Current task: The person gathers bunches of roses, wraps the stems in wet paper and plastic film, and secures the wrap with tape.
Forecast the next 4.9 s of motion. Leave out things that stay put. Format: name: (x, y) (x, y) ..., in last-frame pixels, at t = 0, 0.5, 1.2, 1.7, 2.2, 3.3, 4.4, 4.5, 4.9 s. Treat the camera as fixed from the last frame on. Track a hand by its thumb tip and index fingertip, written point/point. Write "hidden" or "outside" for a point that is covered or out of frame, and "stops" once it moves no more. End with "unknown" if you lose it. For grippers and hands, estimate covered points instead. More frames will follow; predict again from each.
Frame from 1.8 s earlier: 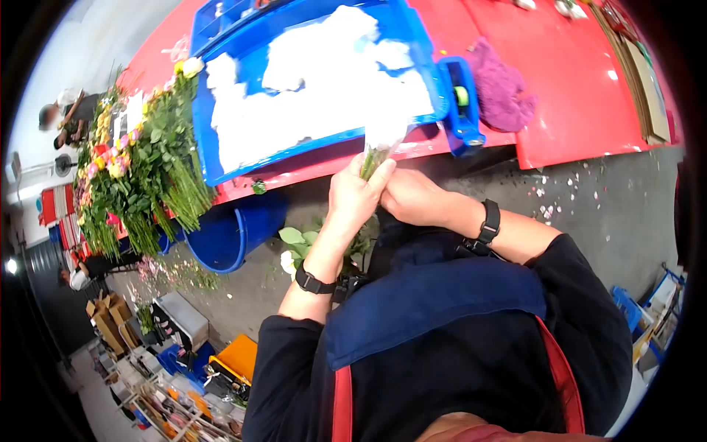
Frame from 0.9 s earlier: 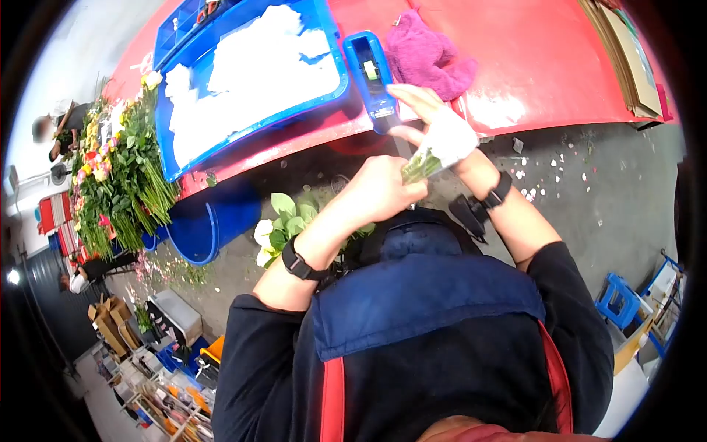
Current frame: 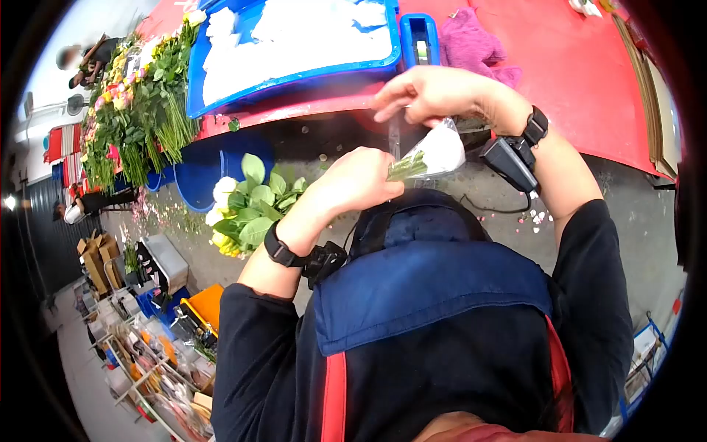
bunch of yellow and white roses: (289, 201) (323, 221) (290, 152) (546, 11) (564, 60) (515, 24) stops
bunch of pink and cream roses: hidden hidden hidden hidden hidden (113, 118) (194, 156) (208, 168) (205, 146)
clear plastic film: (439, 151) (410, 110) (463, 99) hidden hidden hidden hidden hidden hidden
clear tape strip: (394, 135) (358, 101) hidden hidden hidden hidden hidden hidden hidden
left hand: (395, 183)/(381, 178) (388, 183)/(372, 184) (428, 132)/(396, 123) (552, 147)/(551, 140) (195, 103)/(193, 104) (131, 109)/(134, 112) (239, 124)/(243, 120) (238, 124)/(239, 126) (237, 103)/(229, 111)
right hand: (407, 128)/(385, 117) (407, 116)/(394, 77) (449, 136)/(441, 116) (543, 139)/(546, 134) (548, 134)/(557, 147) (171, 129)/(174, 121) (207, 108)/(202, 105) (215, 101)/(210, 95) (333, 51)/(336, 49)

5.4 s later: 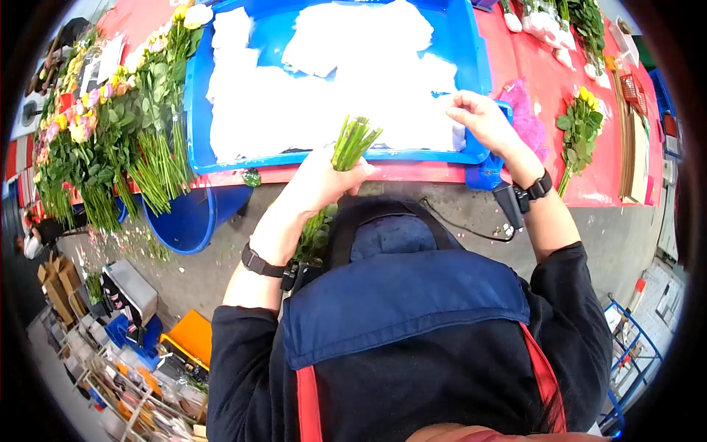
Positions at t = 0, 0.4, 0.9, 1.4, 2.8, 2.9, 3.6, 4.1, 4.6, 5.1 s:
bunch of pink and cream roses: (318, 227) (340, 220) (333, 223) (322, 207) (256, 211) (258, 206) (283, 203) (285, 199) (274, 202) (246, 197)
wet white paper sheet: (444, 122) (465, 102) (396, 120) (353, 115) (280, 108) (283, 106) (313, 96) hidden hidden hidden
wet white paper piece: hidden hidden (441, 67) (441, 67) (441, 67) (441, 68) (403, 62) (306, 77) (293, 82) (259, 99)
left hand: (370, 169)/(363, 177) (401, 159)/(388, 168) (387, 166)/(379, 174) (338, 124)/(354, 143) (284, 119)/(295, 132) (286, 120)/(296, 133) (314, 107)/(327, 124) (298, 99)/(323, 118) (285, 105)/(302, 129) (274, 108)/(280, 122)
right hand: (449, 109)/(448, 110) (478, 80)/(470, 73) (379, 144)/(363, 104) (344, 128)/(324, 97) (403, 123)/(404, 113) (434, 94)/(434, 89) (403, 77)/(406, 64) (308, 92)/(301, 78) (280, 102)/(277, 114) (370, 124)/(383, 125)

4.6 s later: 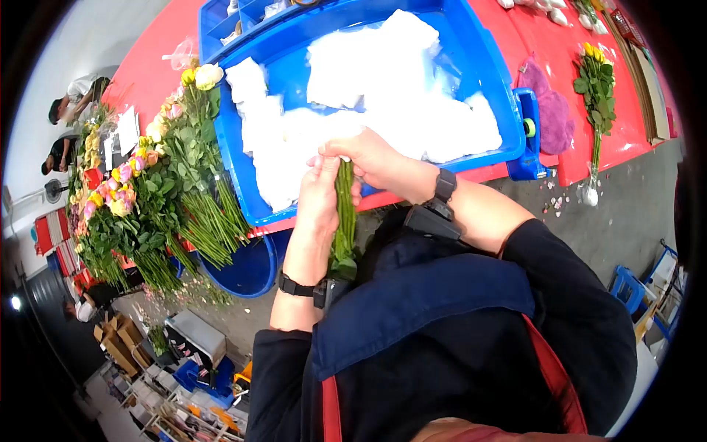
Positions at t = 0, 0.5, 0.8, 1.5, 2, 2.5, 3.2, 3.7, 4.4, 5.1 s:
bunch of pink and cream roses: (344, 243) (315, 244) (324, 257) (293, 273) (276, 274) (315, 274) (451, 276) (464, 255) (489, 261) (450, 304)
wet white paper piece: (337, 133) (308, 155) (329, 172) hidden hidden hidden hidden hidden hidden hidden
clear plastic film: hidden (394, 160) (350, 181) (280, 204) (260, 225) (298, 189) (529, 185) (571, 196) (584, 204) (579, 248)
clear tape strip: hidden hidden hidden hidden hidden hidden hidden (559, 197) (547, 212) (533, 230)
left hand: (330, 151)/(352, 169) (320, 156)/(328, 166) (336, 171)/(344, 182) (297, 201)/(304, 197) (274, 192)/(264, 188) (305, 213)/(314, 205) (505, 206)/(488, 195) (533, 215)/(523, 214) (547, 219)/(533, 219) (537, 256)/(516, 258)
right hand: (325, 150)/(324, 160) (412, 148)/(424, 145) (373, 164)/(376, 164) (330, 166)/(334, 170) (302, 239)/(305, 231) (308, 246)/(308, 238) (493, 237)/(492, 232) (561, 219)/(559, 213) (547, 210)/(545, 206) (543, 222)/(528, 216)

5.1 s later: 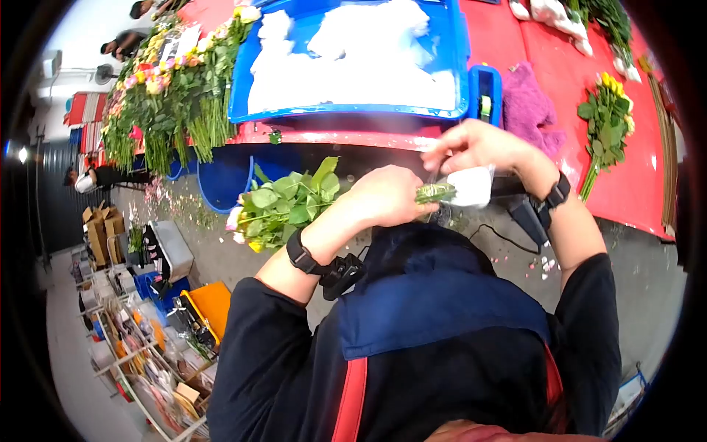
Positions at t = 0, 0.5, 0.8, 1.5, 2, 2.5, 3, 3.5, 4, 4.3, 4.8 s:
bunch of pink and cream roses: (309, 203) (300, 207) (356, 134) (592, 129) (551, 90) stops
bunch of pastel roses: hidden hidden hidden hidden (215, 77) (210, 82) (162, 78) (210, 123) (271, 130) (289, 116) (283, 114)
wet white paper sheet: hidden hidden hidden hidden hidden hidden hidden (354, 58) (387, 66) (352, 60) (354, 56)
clear plastic film: (467, 187) (451, 151) (500, 153) hidden hidden hidden hidden (556, 225) stops
left hand: (432, 209)/(410, 206) (416, 173)/(403, 175) (464, 149)/(458, 144) (433, 125)/(430, 120) (217, 105)/(216, 103) (214, 93)/(213, 97) (174, 90)/(179, 86) (266, 137)/(256, 130) (324, 98)/(318, 106) (343, 79)/(338, 89) (335, 77)/(326, 90)
right hand: (446, 169)/(426, 155) (441, 187)/(437, 195) (524, 169)/(508, 158) (564, 201)/(574, 205) (301, 53)/(304, 50) (240, 72)/(250, 64) (200, 122)/(209, 114) (298, 100)/(304, 105) (409, 60)/(407, 65) (373, 66)/(369, 69) (368, 65)/(362, 62)

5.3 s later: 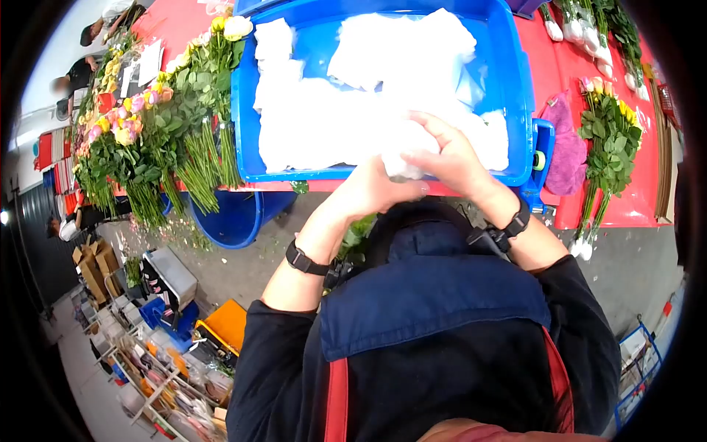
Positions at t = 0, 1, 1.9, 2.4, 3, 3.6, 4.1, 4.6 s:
bunch of pastel roses: (359, 230) (327, 216) (249, 219) (275, 233) (268, 246) (233, 237) (266, 232) (314, 246)
wet white paper sheet: (404, 146) (347, 115) (240, 135) (284, 148) hidden hidden hidden hidden
clear plastic film: hidden hidden (314, 145) (317, 159) (319, 160) (293, 164) (284, 159) (364, 163)
left hand: (414, 175)/(414, 168) (346, 133)/(358, 148) (249, 137)/(259, 139) (295, 157)/(303, 157) (295, 178)/(300, 160) (296, 177)/(287, 167) (261, 154)/(280, 149) (351, 191)/(349, 164)
right hand: (411, 153)/(400, 118) (342, 133)/(339, 128) (324, 140)/(327, 135) (319, 149)/(322, 147) (338, 147)/(342, 144) (287, 165)/(285, 160) (273, 215)/(274, 204) (362, 196)/(360, 189)

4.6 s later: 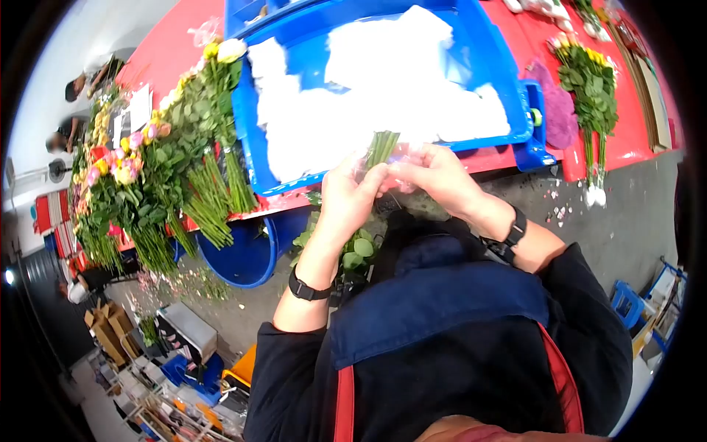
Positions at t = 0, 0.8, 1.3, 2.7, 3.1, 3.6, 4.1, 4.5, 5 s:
bunch of pastel roses: (353, 234) (514, 224) (589, 241) (554, 257) (611, 170) (610, 117) (594, 90) (586, 94) (586, 94)
bunch of mixed-color roses: hidden hidden hidden hidden hidden hidden (218, 125) (196, 141) (164, 229)
clear plastic film: (389, 138) (544, 182) (592, 199) (563, 170) hidden hidden hidden hidden hidden
clear tape strip: hidden (552, 162) (574, 189) hidden hidden hidden hidden hidden hidden
left hand: (381, 169)/(373, 145) (529, 202)/(518, 193) (580, 222)/(569, 224) (544, 202)/(535, 198) (584, 190)/(584, 183) (572, 175)/(579, 158) (240, 159)/(223, 162) (212, 161)/(210, 162) (225, 236)/(220, 226)
right hand: (395, 166)/(390, 165) (557, 162)/(554, 159) (573, 179)/(577, 165) (564, 210)/(557, 217) (600, 199)/(603, 189) (603, 170)/(605, 170) (580, 126)/(587, 121) (382, 132)/(378, 116) (274, 242)/(280, 222)

